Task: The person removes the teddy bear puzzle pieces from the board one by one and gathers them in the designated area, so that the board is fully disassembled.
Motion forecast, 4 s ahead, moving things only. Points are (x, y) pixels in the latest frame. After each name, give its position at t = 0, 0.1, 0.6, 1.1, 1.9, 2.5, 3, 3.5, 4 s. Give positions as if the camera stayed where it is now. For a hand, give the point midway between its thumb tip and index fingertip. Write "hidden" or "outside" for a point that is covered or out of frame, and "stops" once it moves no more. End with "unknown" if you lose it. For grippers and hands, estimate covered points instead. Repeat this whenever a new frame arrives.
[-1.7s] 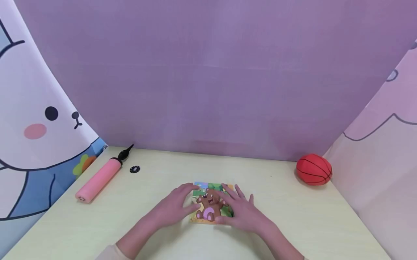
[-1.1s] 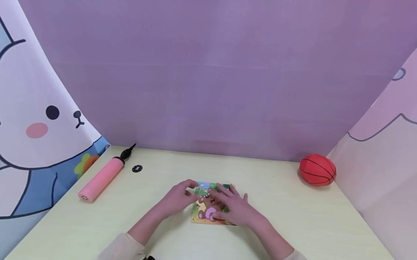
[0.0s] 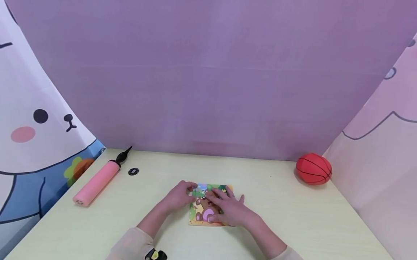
blue sky and green tree corner puzzle piece: (200, 190) (200, 190) (201, 190) (201, 190) (196, 191) (188, 192) (174, 192) (161, 191) (153, 191)
left hand: (195, 194) (195, 193) (196, 191) (197, 190) (188, 189) (180, 191) (167, 191) (154, 190) (146, 189)

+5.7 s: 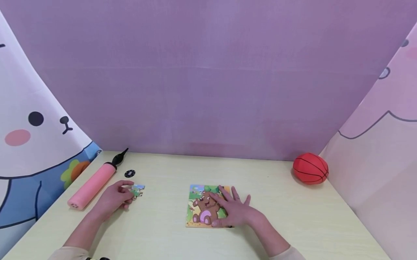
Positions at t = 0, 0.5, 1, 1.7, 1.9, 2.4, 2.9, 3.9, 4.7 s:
left hand: (131, 189) (131, 189) (140, 185) (173, 193) (178, 194) (193, 196) (201, 196) stops

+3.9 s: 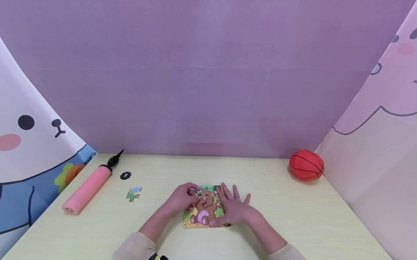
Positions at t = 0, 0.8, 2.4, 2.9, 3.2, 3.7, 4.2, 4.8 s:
bear head and green foliage puzzle piece: (207, 191) (207, 191) (179, 192) (169, 193) (164, 193) (156, 193) (152, 193) (152, 193)
left hand: (198, 197) (197, 194) (169, 192) (159, 193) (155, 193) (147, 193) (142, 192) (141, 191)

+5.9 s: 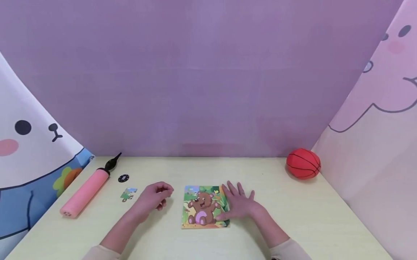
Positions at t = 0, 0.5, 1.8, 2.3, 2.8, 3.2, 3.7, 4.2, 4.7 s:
left hand: (171, 192) (193, 193) (210, 195) (210, 195) (210, 194) (210, 195) (210, 193) stops

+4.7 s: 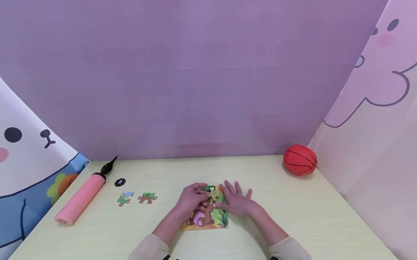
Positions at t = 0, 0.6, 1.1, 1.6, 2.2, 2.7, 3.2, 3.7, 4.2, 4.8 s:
green and orange corner puzzle piece: (212, 191) (209, 190) (199, 189) (182, 193) (168, 200) (166, 199) stops
left hand: (207, 191) (204, 189) (194, 189) (175, 192) (161, 198) (159, 198) (160, 197) (172, 199) (184, 206) (188, 209)
right hand: (217, 194) (215, 195) (215, 195) (215, 194) (214, 195) (214, 195) (214, 195) (214, 195) (200, 206) unknown

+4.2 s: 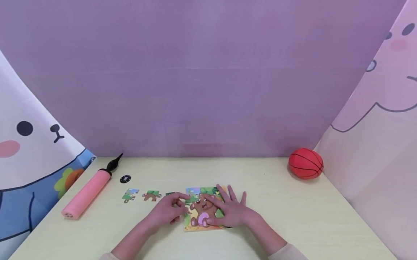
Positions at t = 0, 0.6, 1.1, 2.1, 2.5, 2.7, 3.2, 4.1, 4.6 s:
bear paw and yellow edge puzzle piece: (194, 208) (194, 208) (194, 208) (194, 205) (191, 204) (188, 204) (173, 203) (143, 208) (128, 210)
left hand: (188, 206) (191, 209) (192, 209) (190, 203) (187, 201) (183, 200) (168, 199) (137, 204) (123, 205)

